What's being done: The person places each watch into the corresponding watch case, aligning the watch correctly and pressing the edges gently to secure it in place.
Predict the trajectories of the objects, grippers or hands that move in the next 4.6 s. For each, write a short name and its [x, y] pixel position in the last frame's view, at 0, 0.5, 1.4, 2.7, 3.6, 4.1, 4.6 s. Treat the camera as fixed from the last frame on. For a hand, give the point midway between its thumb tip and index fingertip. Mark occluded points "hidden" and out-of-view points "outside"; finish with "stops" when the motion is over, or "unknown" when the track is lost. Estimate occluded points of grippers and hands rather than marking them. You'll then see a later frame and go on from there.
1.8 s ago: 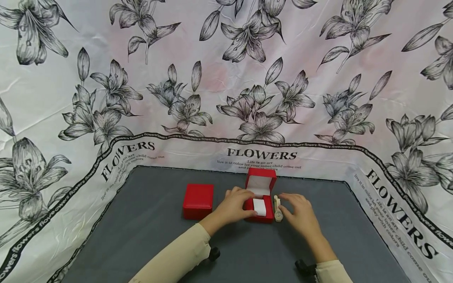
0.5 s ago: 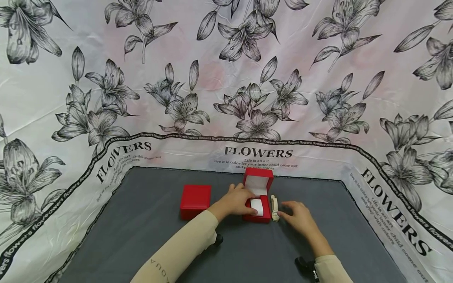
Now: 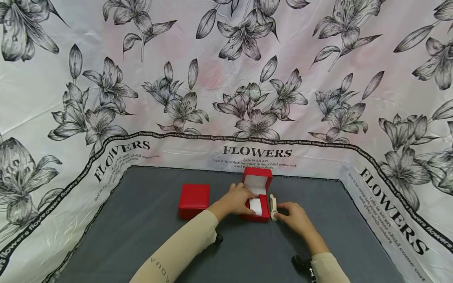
cream wristwatch: [273, 208] [273, 207] [275, 204] [260, 199] [249, 202] [247, 200] [244, 195]
white watch cushion: [256, 206] [256, 204] [258, 200] [250, 204] [242, 206] [242, 205] [239, 202]
left hand: [259, 204] [259, 202] [261, 198] [253, 202] [246, 203] [246, 204] [243, 200]
right hand: [279, 209] [278, 210] [279, 206] [264, 199] [254, 199] [253, 197] [251, 201]

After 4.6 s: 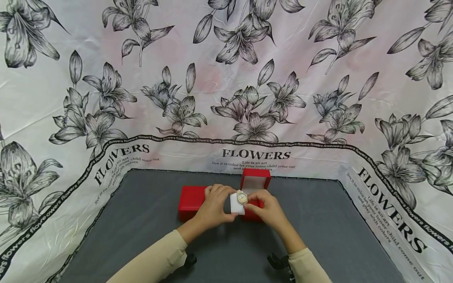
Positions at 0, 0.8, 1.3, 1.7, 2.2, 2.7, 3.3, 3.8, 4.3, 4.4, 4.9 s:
left hand: [241, 202] [239, 198] [238, 196] [237, 195] [238, 194] [237, 194] [237, 196] stops

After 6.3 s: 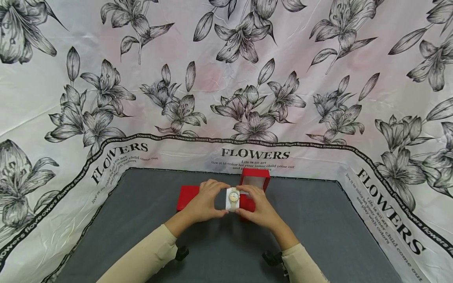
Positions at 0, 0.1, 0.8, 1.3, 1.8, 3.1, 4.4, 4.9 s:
cream wristwatch: [234, 197] [233, 197] [233, 196] [232, 197] [232, 197] [246, 199] [254, 202] [254, 203]
white watch cushion: [232, 199] [232, 199] [231, 199] [232, 199] [232, 198] [246, 200] [254, 204] [254, 205]
left hand: [234, 199] [233, 198] [232, 198] [233, 198] [232, 197] [245, 198] [254, 202] [256, 204]
right hand: [239, 198] [239, 198] [236, 197] [236, 197] [238, 196] [253, 198] [261, 202] [261, 203]

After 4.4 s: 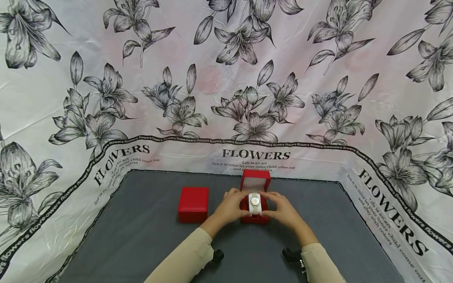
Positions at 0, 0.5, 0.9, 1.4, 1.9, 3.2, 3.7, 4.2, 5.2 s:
left hand: [255, 202] [257, 204] [256, 203] [256, 204] [256, 204] [255, 204] [254, 201] [247, 188] [249, 173]
right hand: [262, 202] [262, 203] [262, 203] [262, 204] [262, 204] [261, 205] [265, 202] [271, 195] [274, 176]

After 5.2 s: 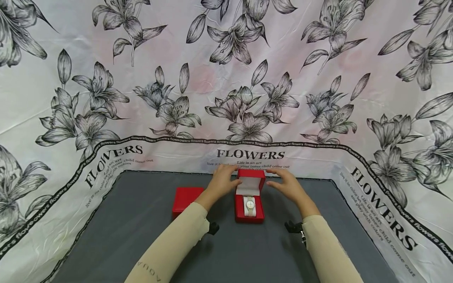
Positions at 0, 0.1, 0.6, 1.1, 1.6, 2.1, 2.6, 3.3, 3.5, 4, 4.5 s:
left hand: [244, 173] [245, 173] [245, 172] [246, 175] [246, 179] [246, 183] [246, 186] [246, 195] [246, 198] [245, 194] [245, 194]
right hand: [269, 176] [269, 176] [266, 175] [267, 177] [267, 181] [267, 185] [268, 188] [268, 196] stops

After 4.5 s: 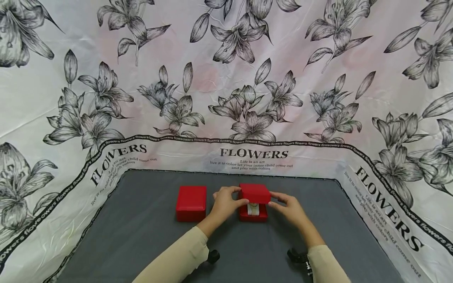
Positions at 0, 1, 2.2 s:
left hand: [248, 193] [248, 198] [248, 206]
right hand: [272, 197] [271, 201] [270, 208]

